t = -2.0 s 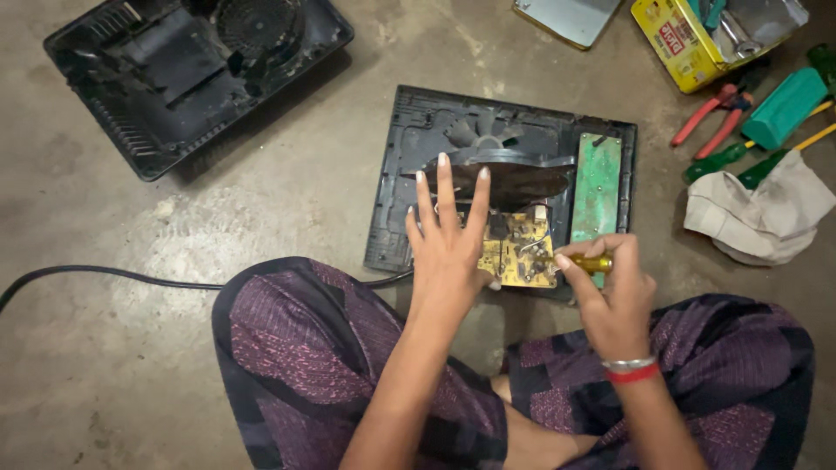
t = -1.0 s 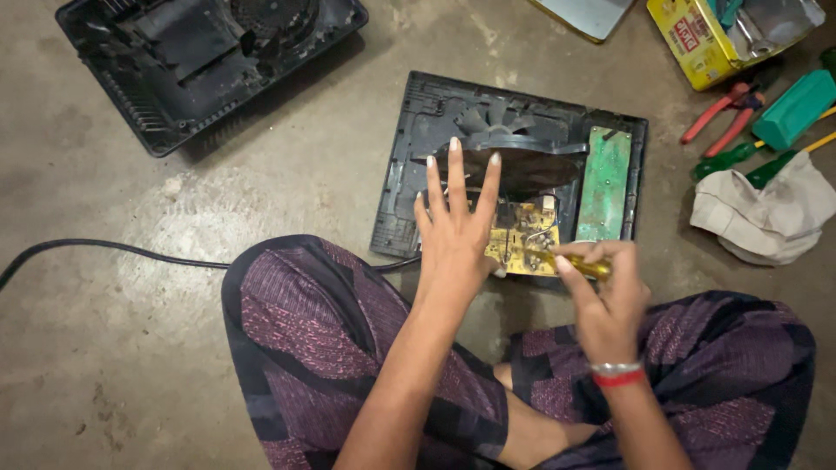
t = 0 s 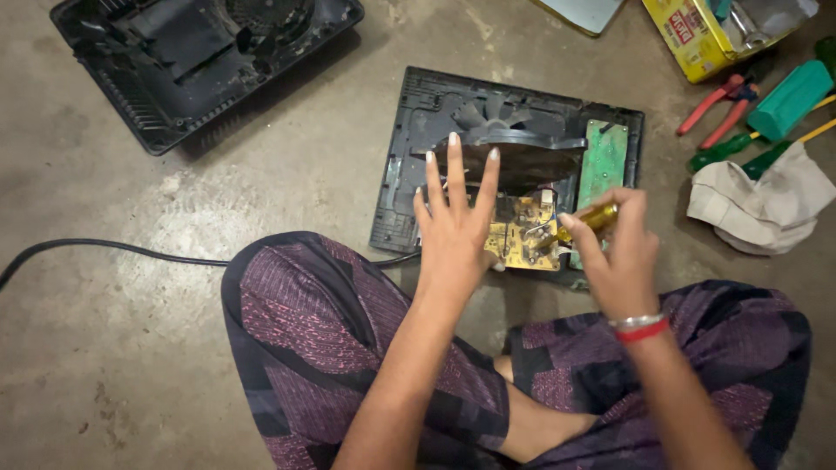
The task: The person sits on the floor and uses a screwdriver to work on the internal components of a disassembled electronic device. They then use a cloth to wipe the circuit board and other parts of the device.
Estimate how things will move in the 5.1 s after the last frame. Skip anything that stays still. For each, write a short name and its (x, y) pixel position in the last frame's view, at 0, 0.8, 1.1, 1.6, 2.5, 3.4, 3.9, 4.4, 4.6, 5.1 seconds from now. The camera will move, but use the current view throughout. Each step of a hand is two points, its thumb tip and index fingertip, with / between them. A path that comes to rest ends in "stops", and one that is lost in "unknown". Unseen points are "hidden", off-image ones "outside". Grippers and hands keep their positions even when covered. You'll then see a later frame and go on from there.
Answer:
yellow-handled screwdriver: (577, 226) (586, 205) (634, 205) (594, 223) (583, 255) (708, 217) (682, 197) (687, 203) (668, 209) (617, 200)
right hand: (567, 215)/(601, 200) (579, 185)/(609, 177) (636, 187)/(673, 182) (586, 216)/(620, 197) (573, 255)/(596, 251) (732, 208)/(752, 218) (683, 190)/(706, 186) (685, 195)/(692, 193) (675, 191)/(673, 194) (608, 198)/(620, 189)

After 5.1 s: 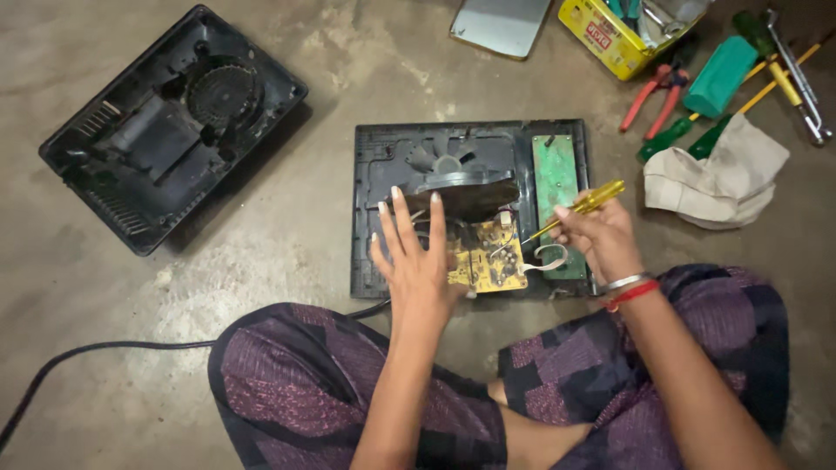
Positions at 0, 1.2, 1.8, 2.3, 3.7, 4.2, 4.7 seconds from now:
yellow-handled screwdriver: (576, 211) (519, 218) (534, 211) (531, 207) (522, 215) (545, 210) (578, 214)
right hand: (566, 212)/(577, 200) (508, 219)/(516, 213) (519, 214)/(528, 205) (518, 211)/(530, 200) (510, 217)/(523, 203) (534, 208)/(555, 193) (578, 212)/(606, 206)

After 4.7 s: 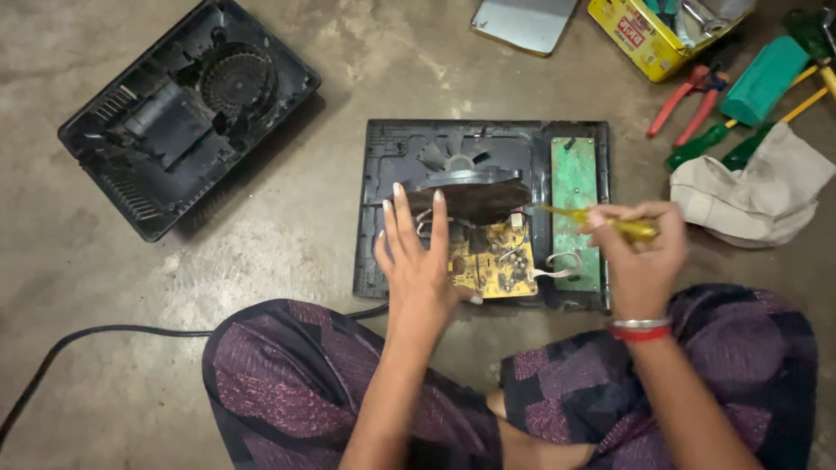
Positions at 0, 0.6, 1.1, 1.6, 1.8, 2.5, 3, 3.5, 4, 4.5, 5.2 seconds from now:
yellow-handled screwdriver: (596, 221) (551, 239) (625, 225) (590, 232) (591, 234) (594, 233) (609, 248) (547, 326) (535, 324) (544, 328) (539, 329)
left hand: (476, 297)/(436, 195) (481, 300)/(438, 199) (478, 296)/(438, 199) (474, 294)/(436, 197) (474, 285)/(436, 194) (474, 294)/(437, 200) (474, 292)/(438, 199) (463, 277)/(447, 193) (466, 284)/(446, 198) (475, 290)/(445, 198) (465, 280)/(447, 197)
right hand: (595, 218)/(627, 213) (545, 244)/(570, 246) (638, 222)/(662, 201) (587, 224)/(616, 206) (590, 225)/(619, 210) (594, 227)/(627, 206) (592, 245)/(626, 230) (536, 321)/(542, 317) (526, 323)/(531, 321) (531, 326)/(538, 326) (532, 333)/(536, 330)

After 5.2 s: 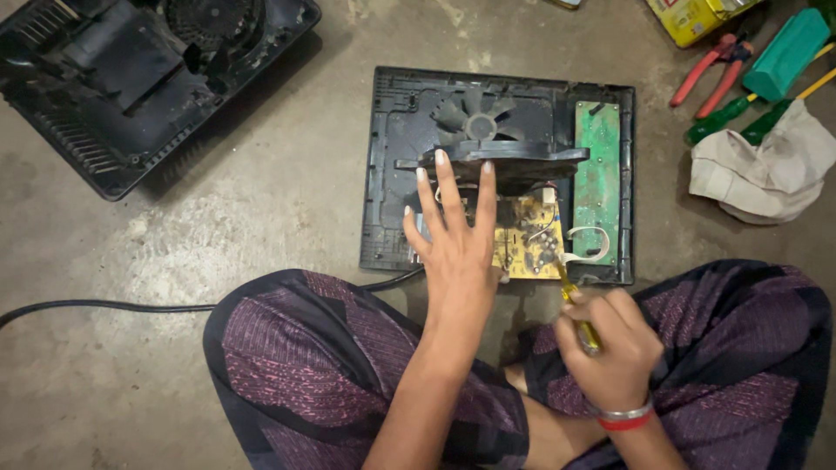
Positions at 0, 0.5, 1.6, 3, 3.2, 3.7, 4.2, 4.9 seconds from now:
yellow-handled screwdriver: (576, 308) (570, 319) (570, 313) (566, 306) (570, 304) (541, 298) (536, 284) (531, 264)
left hand: (487, 257)/(485, 165) (519, 269)/(488, 166) (468, 239)/(491, 167) (481, 232)/(489, 170) (481, 233)/(488, 172) (480, 236)/(488, 174) (465, 236)/(490, 170) (469, 248)/(488, 172)
right hand: (567, 312)/(574, 309) (564, 318)/(574, 317) (559, 315)/(566, 313) (562, 309)/(571, 311) (560, 303)/(569, 304) (534, 298)/(542, 296) (527, 288)/(533, 287) (522, 266)/(530, 263)

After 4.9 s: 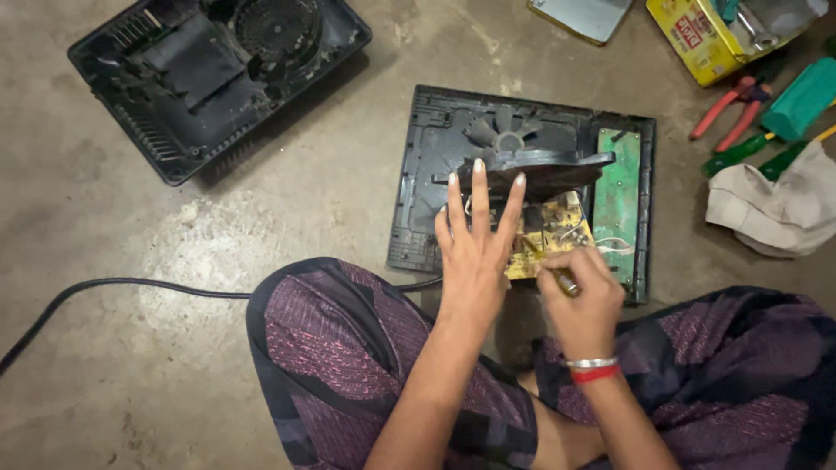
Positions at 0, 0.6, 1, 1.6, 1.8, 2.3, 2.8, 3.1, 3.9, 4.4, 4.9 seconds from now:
yellow-handled screwdriver: (553, 268) (562, 280) (557, 264) (584, 271) (552, 220) (556, 208) (543, 227) (541, 233) (556, 243) (561, 296) (541, 301)
yellow circuit board: (545, 234) (545, 233) (544, 231) (542, 233) (538, 244) (536, 244) (531, 242) (530, 244) (544, 244) stops
black round induction coil plate: (530, 175) (528, 171) (527, 172) (527, 173) (531, 175) (529, 172) (529, 171) (527, 172) (552, 177) (542, 174) (541, 173)
left hand: (493, 250)/(517, 178) (485, 248)/(515, 178) (487, 247)/(515, 178) (484, 249)/(518, 177) (484, 248)/(520, 177) (500, 239)/(517, 177) (488, 247)/(515, 178) (490, 261)/(515, 180) (473, 240)/(494, 171) (472, 238)/(492, 171) (466, 236)/(491, 173)
right hand: (543, 269)/(552, 266) (552, 276)/(560, 274) (549, 270)/(553, 268) (556, 266)/(563, 264) (542, 222)/(558, 208) (546, 211)/(563, 201) (542, 223)/(562, 214) (541, 230)/(562, 219) (551, 239)/(577, 229) (553, 292)/(563, 284) (527, 293)/(539, 291)

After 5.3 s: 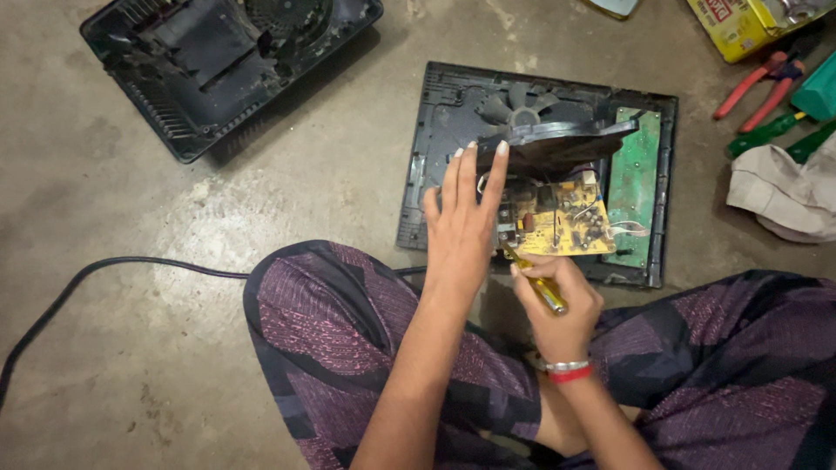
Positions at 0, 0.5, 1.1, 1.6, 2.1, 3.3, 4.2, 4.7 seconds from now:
yellow-handled screwdriver: (536, 281) (537, 283) (542, 252) (537, 229) (564, 270) (553, 282) (568, 282) (687, 240)
left hand: (474, 214)/(499, 147) (479, 209)/(500, 146) (481, 215)/(499, 147) (486, 211)/(499, 148) (472, 219)/(498, 150) (475, 214)/(498, 149) (475, 213)/(495, 148) (478, 236)/(494, 149)
right hand: (517, 270)/(532, 271) (520, 274)/(534, 276) (519, 236)/(532, 242) (516, 222)/(531, 229) (539, 255)/(551, 258) (531, 263)/(546, 271) (538, 257)/(555, 265) (646, 222)/(673, 228)

